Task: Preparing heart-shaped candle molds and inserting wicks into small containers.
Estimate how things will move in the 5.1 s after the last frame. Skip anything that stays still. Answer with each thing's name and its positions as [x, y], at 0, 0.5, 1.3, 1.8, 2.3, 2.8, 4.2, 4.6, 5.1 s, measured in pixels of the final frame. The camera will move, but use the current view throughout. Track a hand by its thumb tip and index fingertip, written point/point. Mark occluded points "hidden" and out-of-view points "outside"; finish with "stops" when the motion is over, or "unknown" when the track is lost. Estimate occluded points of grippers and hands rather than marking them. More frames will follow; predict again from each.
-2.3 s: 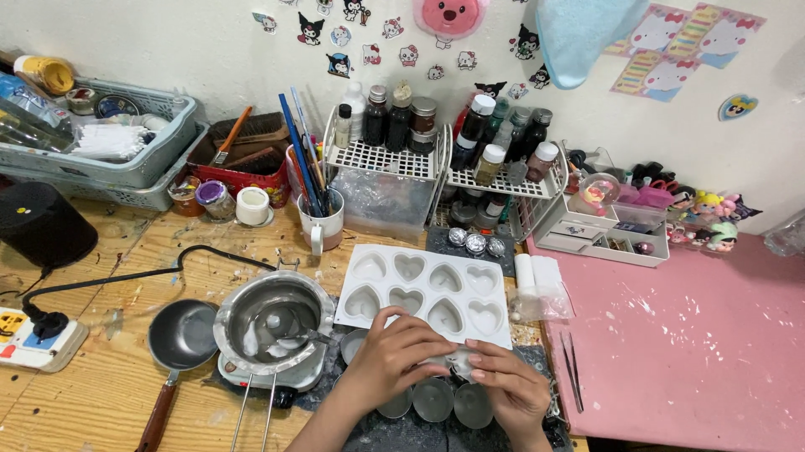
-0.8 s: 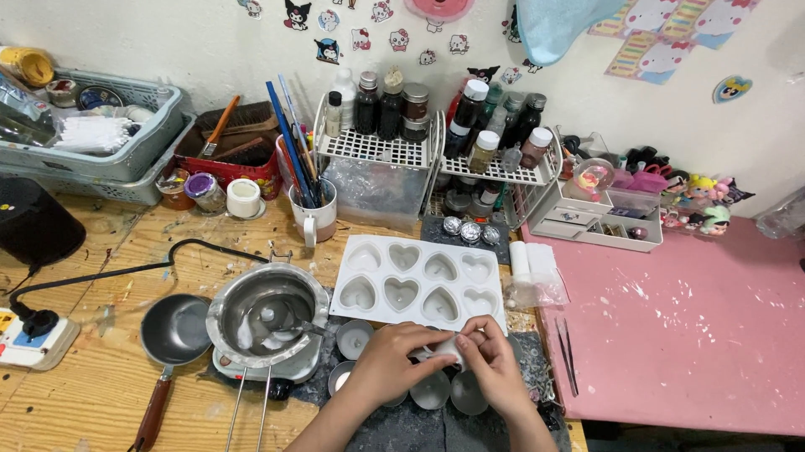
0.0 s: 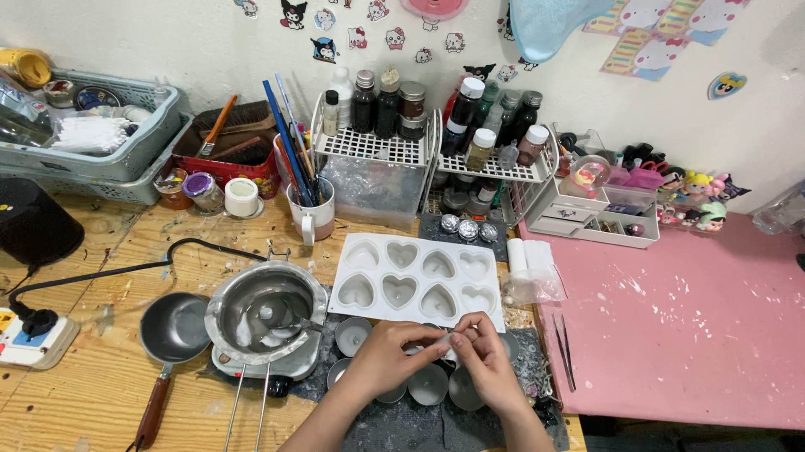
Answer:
translucent white wax slab: [447, 344] [446, 350] [451, 357] [453, 358] [451, 363] [438, 332] [440, 324] stops
left hand: [445, 349]/[443, 335] [442, 358]/[440, 345] [448, 367]/[443, 362] [449, 366]/[443, 370] [449, 359]/[444, 378] [437, 328]/[441, 333] [436, 330]/[436, 325] [437, 333]/[434, 322] [435, 331]/[428, 322]
right hand: [455, 338]/[457, 332] [451, 343]/[453, 335] [459, 341]/[455, 335] [461, 340]/[455, 336] [459, 343]/[456, 336] [440, 346]/[446, 327] [440, 342]/[451, 335] [447, 345]/[454, 344] [469, 347]/[470, 351]

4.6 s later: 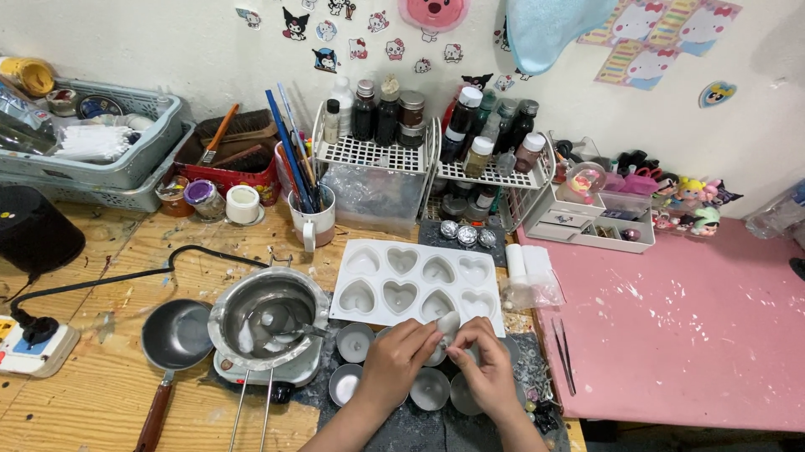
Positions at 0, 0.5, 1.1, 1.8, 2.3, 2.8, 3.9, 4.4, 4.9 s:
translucent white wax slab: [445, 331] [442, 328] [430, 340] [430, 351] [425, 361] [430, 352] [444, 343] [425, 340] [420, 329]
white wax chunk: hidden hidden hidden hidden hidden hidden hidden [556, 310] [466, 327]
short candle wick: hidden [459, 347] [553, 353] hidden hidden hidden hidden hidden hidden
left hand: [439, 338]/[435, 327] [437, 336]/[430, 327] [420, 336]/[421, 333] [417, 371]/[424, 339] [419, 374]/[423, 365] [421, 366]/[424, 362] [423, 364]/[427, 363] [419, 357]/[420, 358] [414, 349]/[416, 334]
right hand: [448, 350]/[455, 349] [470, 351]/[471, 355] [565, 363]/[564, 362] [464, 371]/[475, 332] [443, 364]/[436, 353] [458, 339]/[449, 339] [488, 315]/[475, 314] [576, 313]/[561, 307] [493, 322]/[459, 308]

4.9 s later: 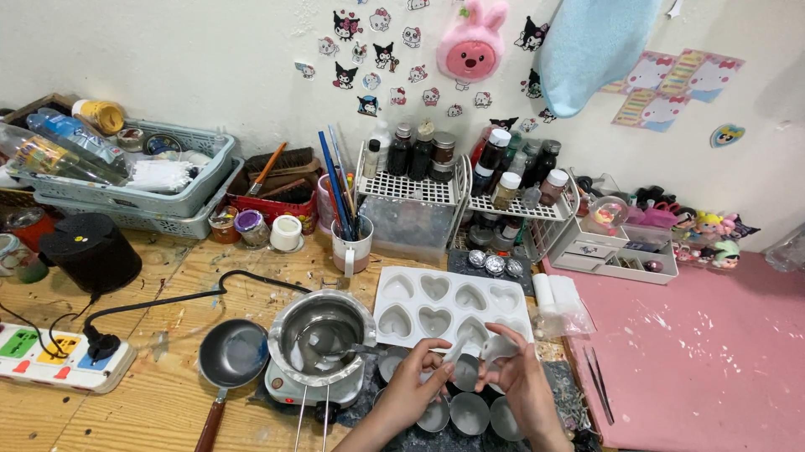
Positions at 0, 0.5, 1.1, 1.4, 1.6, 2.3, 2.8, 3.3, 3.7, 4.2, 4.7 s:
translucent white wax slab: [455, 349] [452, 354] [450, 348] [435, 375] [437, 375] [439, 353] [454, 351] [459, 361] [445, 361] [451, 348] [454, 350]
white wax chunk: [498, 348] [472, 360] [479, 349] [372, 327] [336, 331] [313, 335] stops
thin white wax shard: hidden hidden hidden hidden hidden hidden hidden hidden [563, 314] [466, 351] [465, 357]
left hand: [452, 368]/[451, 354] [452, 369]/[451, 353] [449, 366]/[449, 353] [447, 374]/[448, 361] [450, 379]/[452, 363] [441, 363]/[442, 348] [452, 367]/[453, 351] [452, 364]/[459, 355] [448, 360]/[454, 353] [440, 357]/[452, 353] [446, 352]/[457, 352]
right hand: [527, 341]/[492, 328] [482, 362]/[470, 343] [479, 358]/[474, 337] [382, 332]/[382, 307] [342, 331]/[328, 315] [380, 316]/[377, 303] [462, 355]/[456, 349] [480, 342]/[474, 339] [551, 319]/[547, 311] [478, 355]/[466, 332] [468, 359]/[465, 340]

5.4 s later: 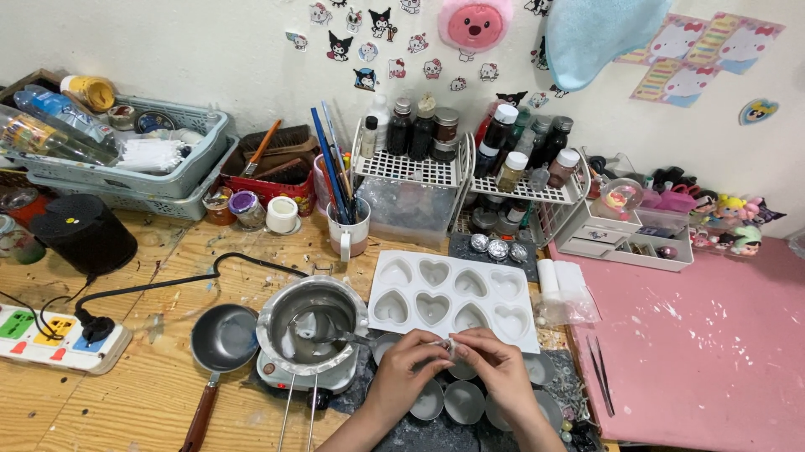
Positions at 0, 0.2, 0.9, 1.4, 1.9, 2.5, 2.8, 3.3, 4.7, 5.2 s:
translucent white wax slab: [447, 345] [448, 348] [439, 355] [438, 359] [431, 346] [425, 356] [427, 362] [431, 342] [441, 355] [441, 359]
thin white wax shard: hidden hidden hidden hidden [449, 341] [319, 318] [315, 328] hidden hidden hidden
left hand: [448, 366]/[446, 356] [445, 363]/[444, 353] [450, 367]/[434, 347] [449, 367]/[447, 346] [429, 350]/[440, 329] [426, 359]/[429, 346] [425, 355]/[429, 339] [433, 350]/[433, 334] [439, 349]/[446, 344] [438, 349]/[448, 348]
right hand: [461, 353]/[453, 339] [455, 362]/[451, 342] [456, 354]/[439, 354] [456, 358]/[442, 359] [452, 354]/[448, 328] [325, 325]/[315, 309] [321, 333]/[321, 322] [410, 288]/[408, 277] [451, 355]/[450, 332] [452, 360]/[448, 346]

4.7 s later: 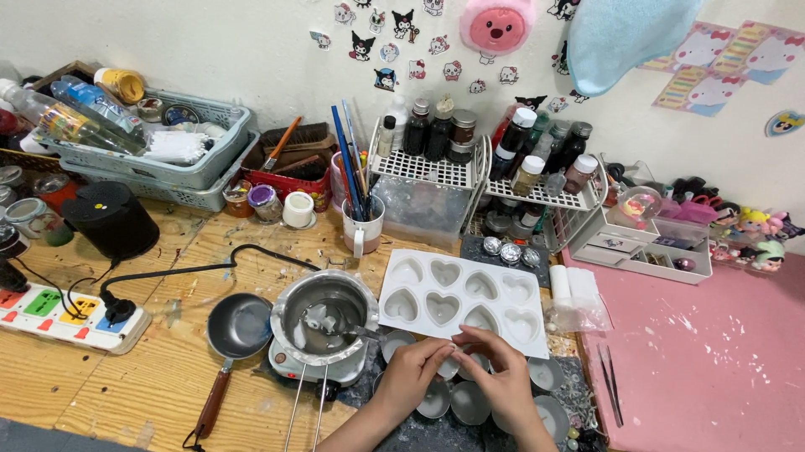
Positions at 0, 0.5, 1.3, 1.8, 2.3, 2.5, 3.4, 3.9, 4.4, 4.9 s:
translucent white wax slab: [450, 357] [450, 360] [445, 348] [457, 354] [458, 355] [456, 358] [455, 358] [442, 358] [441, 349] [439, 341]
small wax fragment: hidden hidden hidden hidden hidden hidden [486, 342] [409, 316] [343, 314] hidden
left hand: [449, 350]/[456, 345] [447, 350]/[457, 350] [450, 355]/[445, 331] [454, 356]/[458, 344] [452, 357]/[457, 342] [452, 359]/[460, 342] [452, 357]/[459, 349] [451, 353]/[455, 348] [448, 358]/[453, 345] [442, 350]/[448, 337]
right hand: [460, 357]/[460, 334] [461, 362]/[458, 348] [461, 362]/[457, 349] [467, 354]/[463, 345] [463, 356]/[453, 350] [460, 355]/[451, 350] [491, 347]/[489, 333] [417, 318]/[412, 305] [351, 316]/[345, 311] [435, 319]/[432, 301]

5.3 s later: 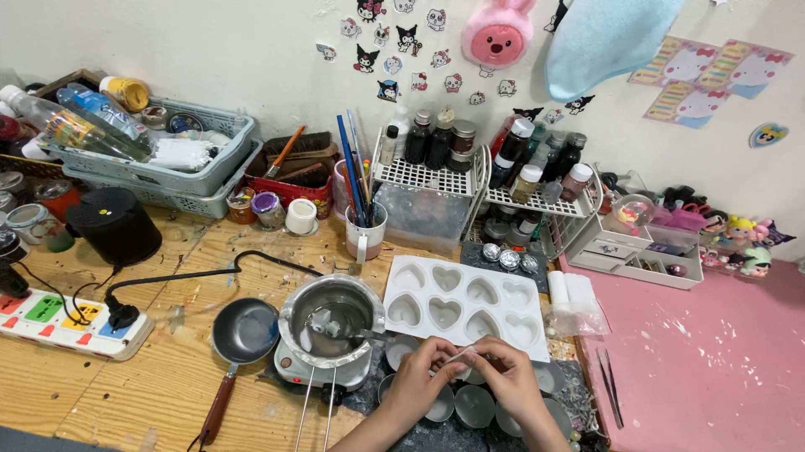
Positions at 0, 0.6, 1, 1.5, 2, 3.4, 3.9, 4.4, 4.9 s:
translucent white wax slab: [458, 358] [462, 358] [469, 354] [466, 367] [459, 373] [473, 375] [478, 374] [462, 371] [456, 362]
small wax fragment: hidden hidden hidden hidden hidden hidden hidden [504, 374] [384, 303]
left hand: [463, 364]/[455, 356] [475, 374]/[467, 339] [456, 358]/[461, 347] [453, 357]/[466, 372] [457, 368]/[447, 390] [466, 377]/[466, 374] [470, 384]/[472, 364] [465, 383]/[464, 368] [461, 376]/[459, 361]
right hand: [468, 359]/[462, 357] [476, 346]/[470, 347] [468, 362]/[463, 344] [471, 367]/[470, 355] [465, 392]/[457, 353] [478, 389]/[482, 373] [493, 370]/[493, 409] [500, 361]/[492, 374] [397, 314]/[391, 303]

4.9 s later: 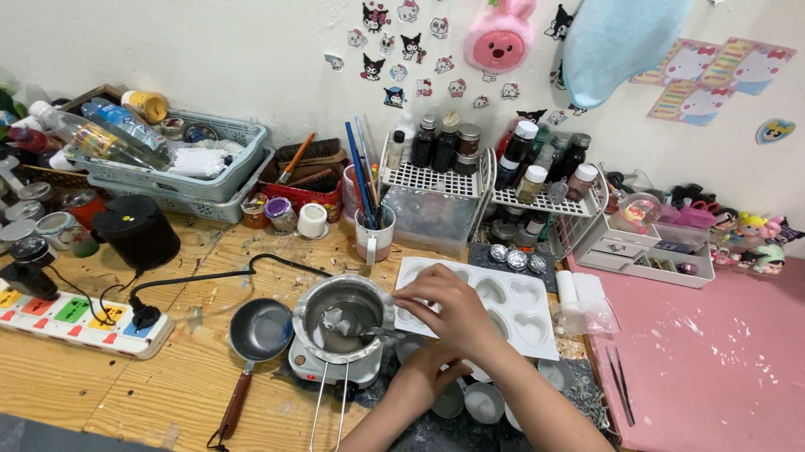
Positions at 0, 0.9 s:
translucent white wax slab: [461, 357] [451, 341]
left hand: [467, 371]/[465, 357] [445, 338]/[451, 334]
right hand: [404, 310]/[397, 298] [453, 333]/[449, 333]

